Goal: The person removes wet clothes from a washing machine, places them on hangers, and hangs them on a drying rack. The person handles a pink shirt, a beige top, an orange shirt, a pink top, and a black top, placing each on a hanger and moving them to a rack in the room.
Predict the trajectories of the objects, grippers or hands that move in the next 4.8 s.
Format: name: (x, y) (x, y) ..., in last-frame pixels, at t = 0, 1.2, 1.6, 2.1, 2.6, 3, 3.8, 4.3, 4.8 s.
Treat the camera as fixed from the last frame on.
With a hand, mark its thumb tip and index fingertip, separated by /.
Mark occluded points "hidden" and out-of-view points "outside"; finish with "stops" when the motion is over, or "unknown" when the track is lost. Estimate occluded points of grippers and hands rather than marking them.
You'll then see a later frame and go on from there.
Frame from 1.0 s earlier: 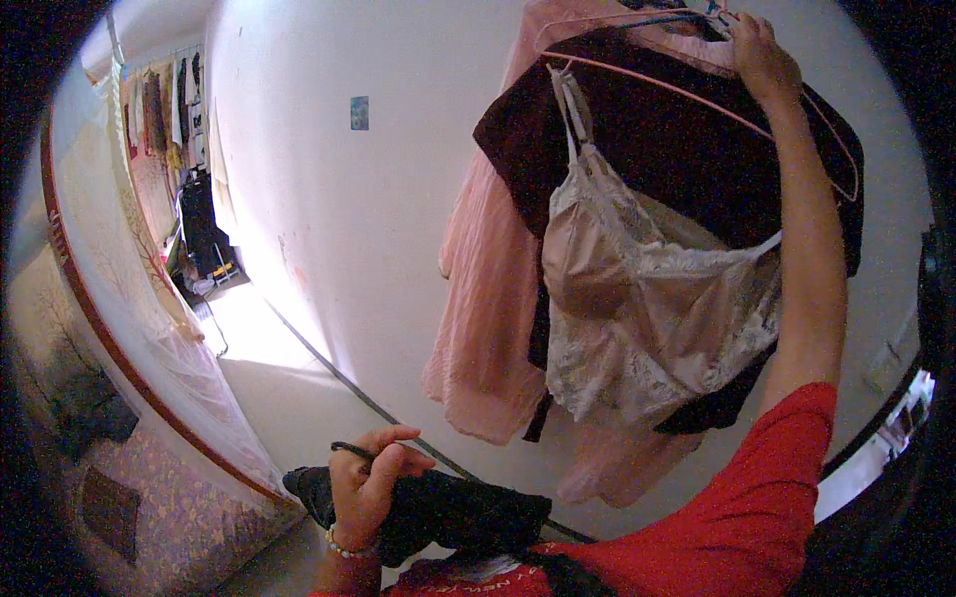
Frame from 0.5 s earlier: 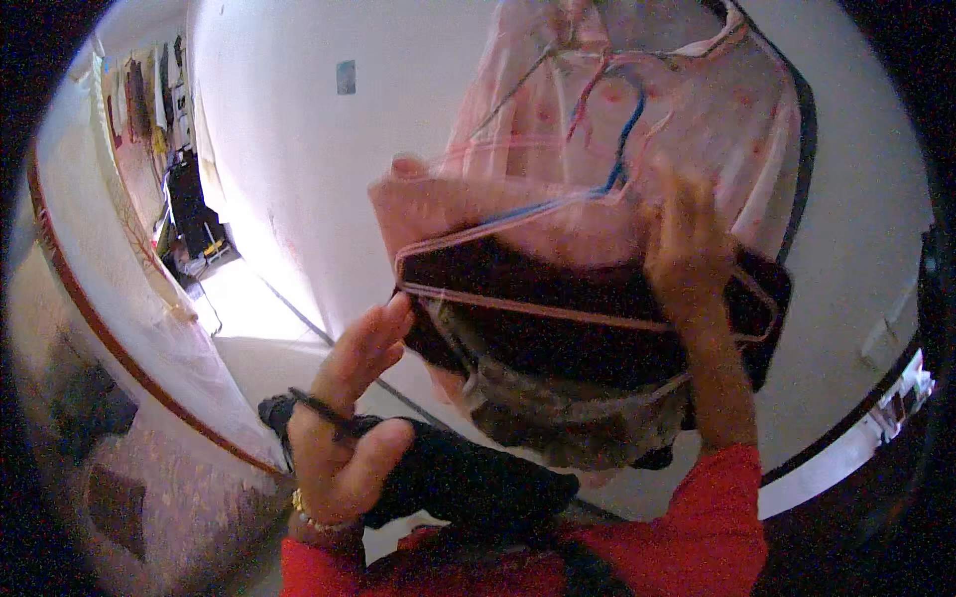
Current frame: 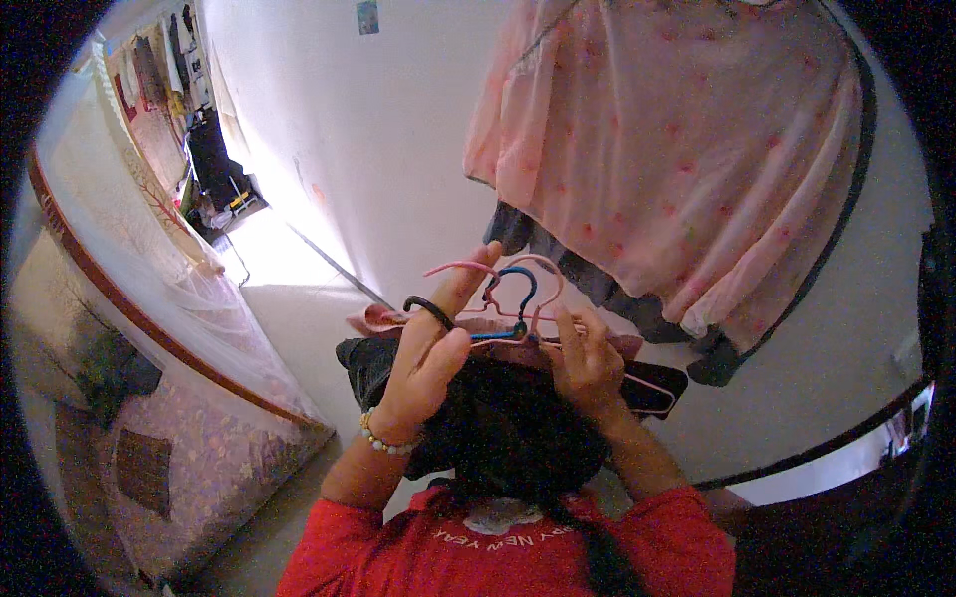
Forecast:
black jeans on a hanger: (463, 425) (492, 437) (499, 445) (513, 455) (517, 424) (407, 345) (280, 217) (253, 177) (227, 153)
bunch of beige, dark and pink tops on hangers: (523, 358) (514, 394) (516, 397) (520, 397) (530, 369) (432, 303) (308, 195) (269, 164) (242, 142)
pink floral and gray shirts on hangers: (665, 164) (665, 164) (661, 131) (671, 125) (561, 295) (494, 313) (390, 240) (323, 200) (287, 177)
left hand: (474, 326)/(480, 256) (503, 366)/(482, 304) (507, 395)/(468, 314) (524, 413)/(480, 321) (522, 359)/(464, 279) (434, 279)/(409, 238) (306, 161)/(309, 164) (258, 148)/(259, 146) (245, 130)/(246, 131)
right hand: (550, 341)/(558, 313) outside unknown

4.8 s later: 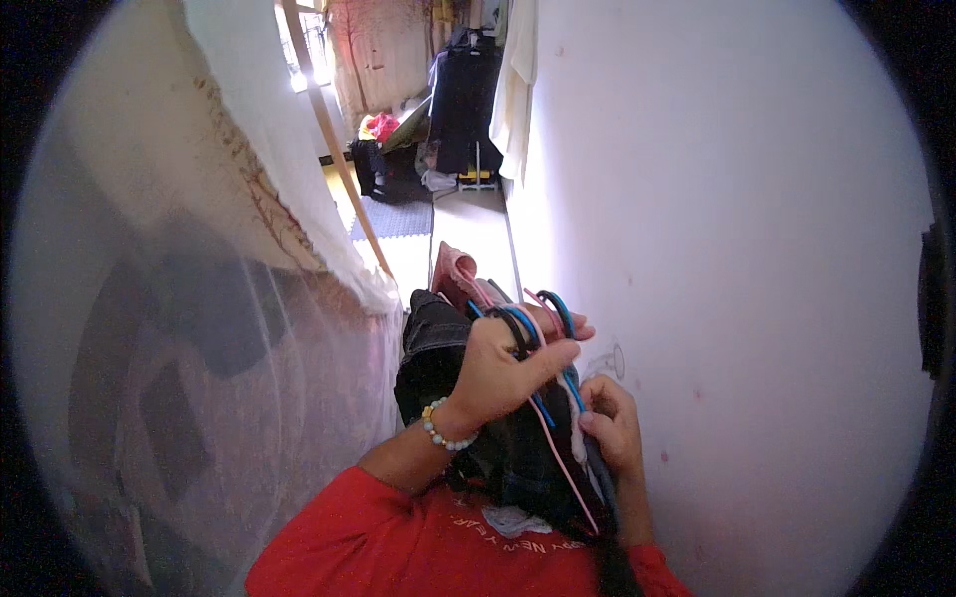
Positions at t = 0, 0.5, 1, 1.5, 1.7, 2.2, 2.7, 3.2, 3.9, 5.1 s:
black jeans on a hanger: (456, 410) (440, 178) (424, 99) (388, 80) (377, 74) (339, 74) (305, 77) (281, 79) (253, 89) (246, 92)
bunch of beige, dark and pink tops on hangers: (535, 410) (481, 172) (447, 94) (404, 76) (388, 70) (347, 70) (311, 74) (284, 77) (255, 88) (246, 91)
pink floral and gray shirts on hangers: (575, 418) (522, 234) (480, 141) (429, 111) (408, 102) (364, 96) (326, 96) (296, 98) (264, 104) (256, 106)
white pole: hidden (279, 152) (279, 152) (279, 152) (279, 152) (279, 152) (279, 152) (279, 152) (279, 152) (291, 131)
left hand: (572, 350)/(572, 340) (489, 150)/(485, 133) (451, 83)/(448, 78) (405, 69)/(401, 71) (387, 66)/(382, 62) (344, 66)/(342, 64) (309, 72)/(307, 70) (279, 77)/(278, 76) (251, 89)/(250, 88) (241, 93)/(239, 93)
right hand: (582, 422)/(585, 407) (513, 199)/(514, 194) (468, 108)/(469, 110) (419, 84)/(421, 85) (399, 77)/(401, 77) (357, 75)/(357, 75) (320, 77)/(321, 79) (289, 80)/(289, 83) (269, 105)/(268, 107) (277, 119)/(278, 119)

